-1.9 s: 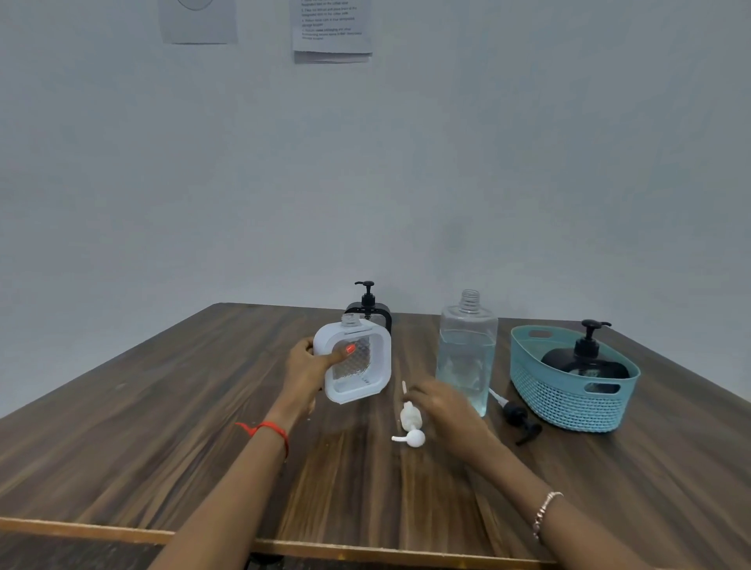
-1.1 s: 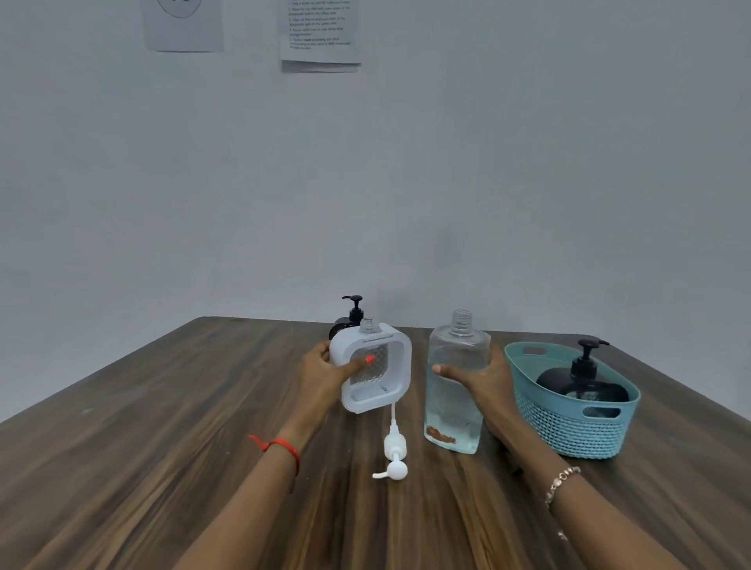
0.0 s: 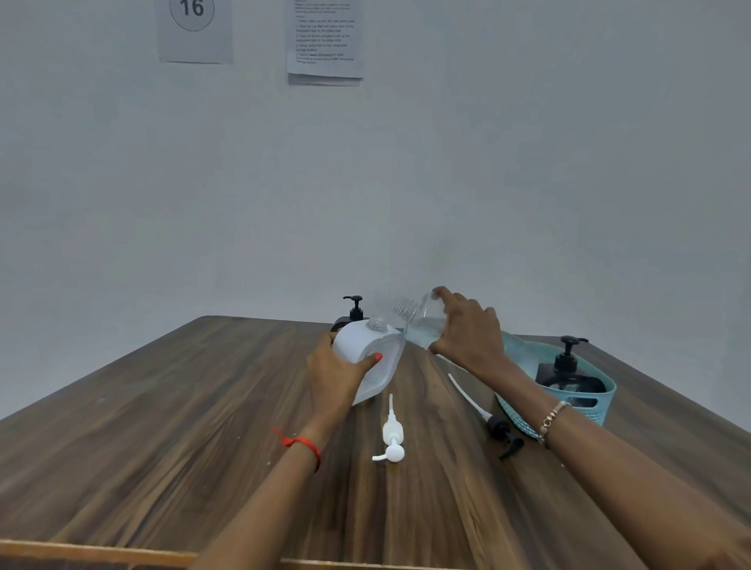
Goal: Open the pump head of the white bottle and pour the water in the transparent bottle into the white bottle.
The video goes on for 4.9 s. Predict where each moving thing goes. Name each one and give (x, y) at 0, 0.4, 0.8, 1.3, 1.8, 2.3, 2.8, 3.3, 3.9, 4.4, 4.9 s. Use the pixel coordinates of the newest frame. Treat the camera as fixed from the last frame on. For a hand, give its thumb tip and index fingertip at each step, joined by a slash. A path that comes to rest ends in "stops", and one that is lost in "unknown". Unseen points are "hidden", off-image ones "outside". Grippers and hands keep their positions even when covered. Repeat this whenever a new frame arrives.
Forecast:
white square dispenser bottle: (372, 356) (374, 350) (376, 354) (375, 359) (374, 361) (372, 363) (369, 366) (366, 368) (364, 372) stops
left hand: (381, 353)/(346, 336) (385, 354)/(353, 337) (387, 356)/(354, 339) (387, 361)/(351, 344) (386, 363)/(351, 350) (385, 365)/(349, 351) (381, 365)/(344, 351) (381, 362)/(341, 351) (376, 365)/(339, 353) stops
right hand: (432, 339)/(434, 293) (436, 345)/(432, 298) (443, 340)/(432, 296) (441, 341)/(427, 299) (443, 341)/(425, 301) (442, 342)/(423, 301) (436, 342)/(419, 302) (432, 341)/(415, 302) stops

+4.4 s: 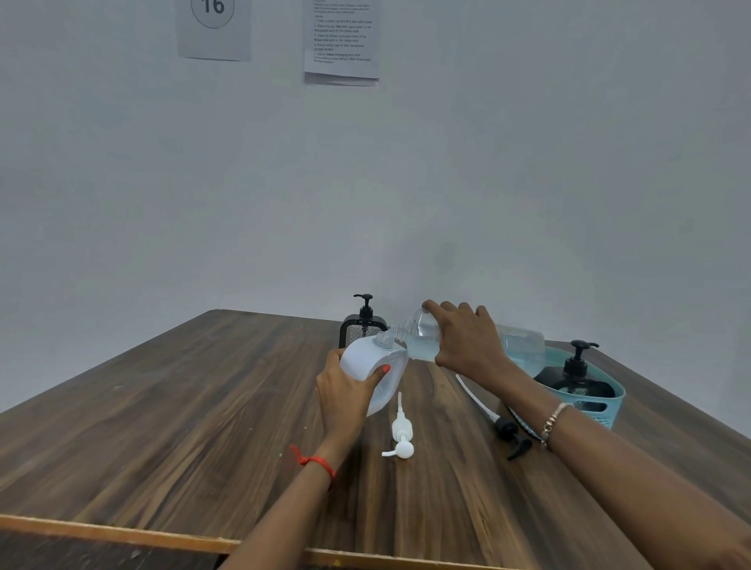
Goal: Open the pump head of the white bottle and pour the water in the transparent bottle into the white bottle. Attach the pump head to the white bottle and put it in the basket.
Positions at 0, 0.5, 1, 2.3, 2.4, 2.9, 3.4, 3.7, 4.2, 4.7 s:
white square dispenser bottle: (375, 370) (376, 371) (377, 374) (378, 378) (378, 378) (376, 371) (371, 369) (361, 364) (391, 365) (401, 363)
white pump head: (401, 431) (401, 431) (401, 431) (401, 431) (401, 431) (401, 431) (403, 441) (431, 341) (431, 246) (409, 301)
tall transparent bottle: (469, 341) (471, 342) (471, 345) (460, 364) (461, 368) (469, 386) stops
left hand: (387, 364)/(350, 352) (389, 366)/(352, 353) (390, 368)/(353, 354) (377, 364)/(359, 355) (375, 365)/(359, 358) (369, 356)/(359, 348) (365, 352)/(357, 345) (355, 347)/(347, 339) (384, 350)/(378, 338) (396, 344)/(390, 332)
right hand: (443, 340)/(424, 304) (445, 341)/(424, 304) (444, 342)/(425, 305) (441, 357)/(455, 325) (444, 363)/(457, 330) (464, 330)/(497, 295) (407, 435)/(387, 428) (423, 344)/(422, 339) (420, 247)/(425, 259) (386, 311)/(415, 316)

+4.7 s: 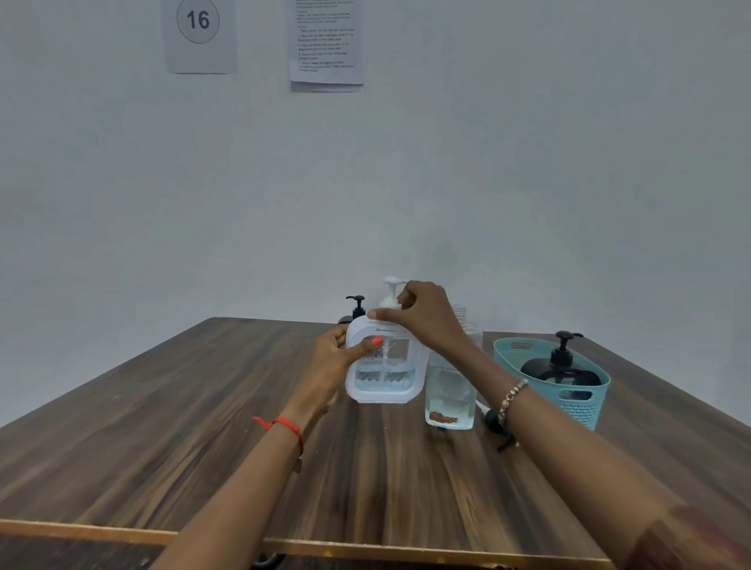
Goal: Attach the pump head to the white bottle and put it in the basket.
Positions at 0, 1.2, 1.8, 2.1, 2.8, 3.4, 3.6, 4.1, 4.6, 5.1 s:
white square dispenser bottle: (386, 360) (398, 364) (397, 364) (394, 362) (392, 370) (399, 375) (403, 377) (468, 357) (549, 287) (549, 318)
white pump head: (391, 300) (405, 309) (402, 306) (397, 306) (393, 316) (403, 322) (411, 324) (473, 300) (557, 238) (557, 278)
left hand: (380, 341)/(375, 330) (392, 345)/(388, 332) (390, 345)/(384, 331) (387, 343)/(381, 332) (384, 351)/(379, 338) (400, 357)/(385, 345) (409, 360)/(390, 347) (469, 332)/(454, 325) (541, 260)/(532, 253) (543, 295)/(527, 284)
right hand: (369, 311)/(398, 314) (397, 322)/(397, 314) (383, 315)/(393, 321) (382, 320)/(392, 312) (390, 325)/(385, 316) (393, 313)/(398, 318) (402, 308)/(411, 331) (483, 338)/(478, 309) (571, 273)/(569, 245) (573, 308)/(569, 294)

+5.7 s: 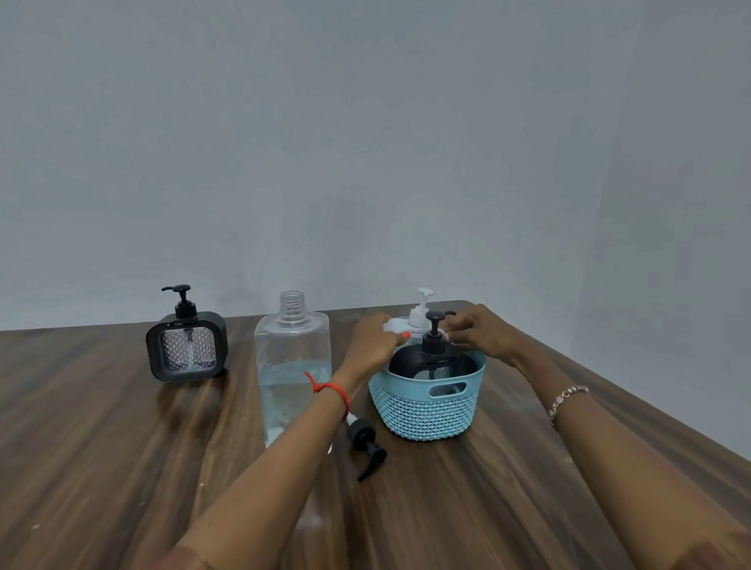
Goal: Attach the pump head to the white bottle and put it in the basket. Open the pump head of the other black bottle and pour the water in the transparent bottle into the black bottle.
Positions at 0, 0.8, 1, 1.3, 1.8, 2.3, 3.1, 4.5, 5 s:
black square bottle with clear window: (188, 348) (188, 348) (188, 348) (188, 348) (188, 348) (188, 348) (171, 347) (116, 437) (109, 431)
black pump head with short tube: (184, 306) (184, 306) (184, 306) (184, 306) (184, 306) (184, 306) (169, 300) (100, 352) (82, 349)
left hand: (406, 330)/(398, 326) (405, 338)/(397, 356) (407, 339)/(391, 346) (414, 311)/(398, 332) (149, 246)/(157, 228) (151, 360)/(122, 347) (166, 339)/(159, 322) (89, 418)/(91, 386) (83, 412)/(81, 381)
right hand: (446, 339)/(435, 329) (445, 335)/(428, 337) (448, 335)/(433, 339) (501, 281)/(486, 262) (198, 217)/(191, 193) (182, 367)/(222, 332) (193, 327)/(198, 314) (54, 385)/(117, 363) (59, 371)/(76, 355)

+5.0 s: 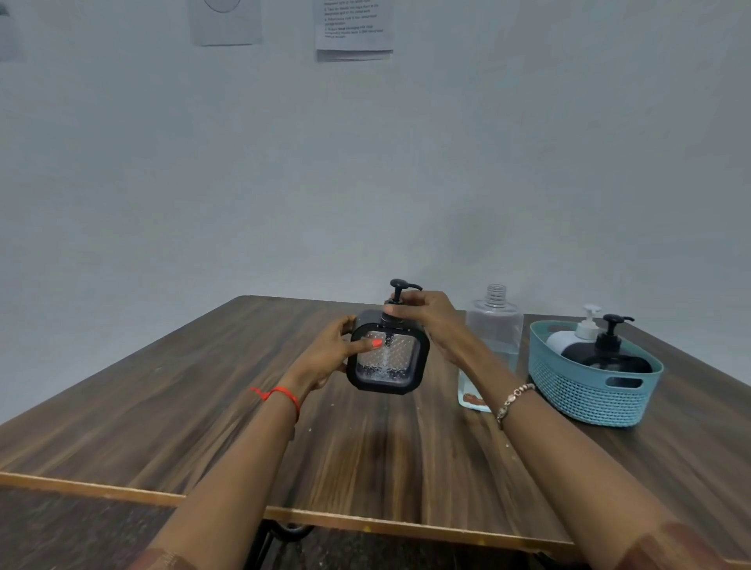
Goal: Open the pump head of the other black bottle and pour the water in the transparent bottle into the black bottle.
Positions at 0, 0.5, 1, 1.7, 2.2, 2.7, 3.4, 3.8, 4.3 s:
tall transparent bottle: (493, 348) (493, 348) (493, 348) (493, 348) (493, 348) (488, 355) (484, 318) (490, 318) (483, 317)
black square bottle with clear window: (388, 355) (390, 354) (381, 361) (363, 352) (380, 346) (391, 341) (392, 335) (391, 335) (384, 330)
black pump head with short tube: (395, 302) (395, 300) (417, 279) (422, 414) stops
left hand: (380, 340)/(372, 323) (383, 338)/(374, 325) (374, 348)/(365, 330) (361, 339)/(342, 330) (381, 336)/(359, 330) (392, 335)/(370, 321) (394, 333)/(373, 315) (398, 331)/(378, 317) (395, 334)/(372, 320)
right hand: (383, 312)/(385, 306) (375, 316)/(392, 316) (405, 279)/(408, 275) (429, 400)/(402, 391) (482, 333)/(502, 308) (469, 349)/(487, 326) (460, 318)/(456, 269) (467, 314)/(455, 271) (458, 316)/(444, 276)

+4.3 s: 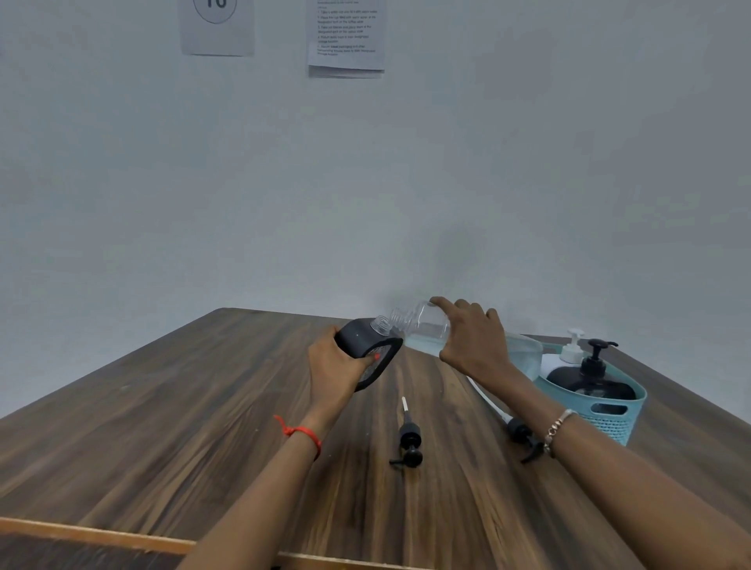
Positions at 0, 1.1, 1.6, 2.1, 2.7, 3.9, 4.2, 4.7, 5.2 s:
black square bottle with clear window: (368, 351) (375, 366) (376, 370) (375, 370) (374, 372) (374, 376) (374, 379) stops
left hand: (379, 356)/(356, 340) (386, 362)/(362, 347) (385, 364)/(360, 346) (384, 365)/(358, 348) (385, 367)/(360, 350) (386, 370)/(360, 356) (386, 373)/(359, 359) stops

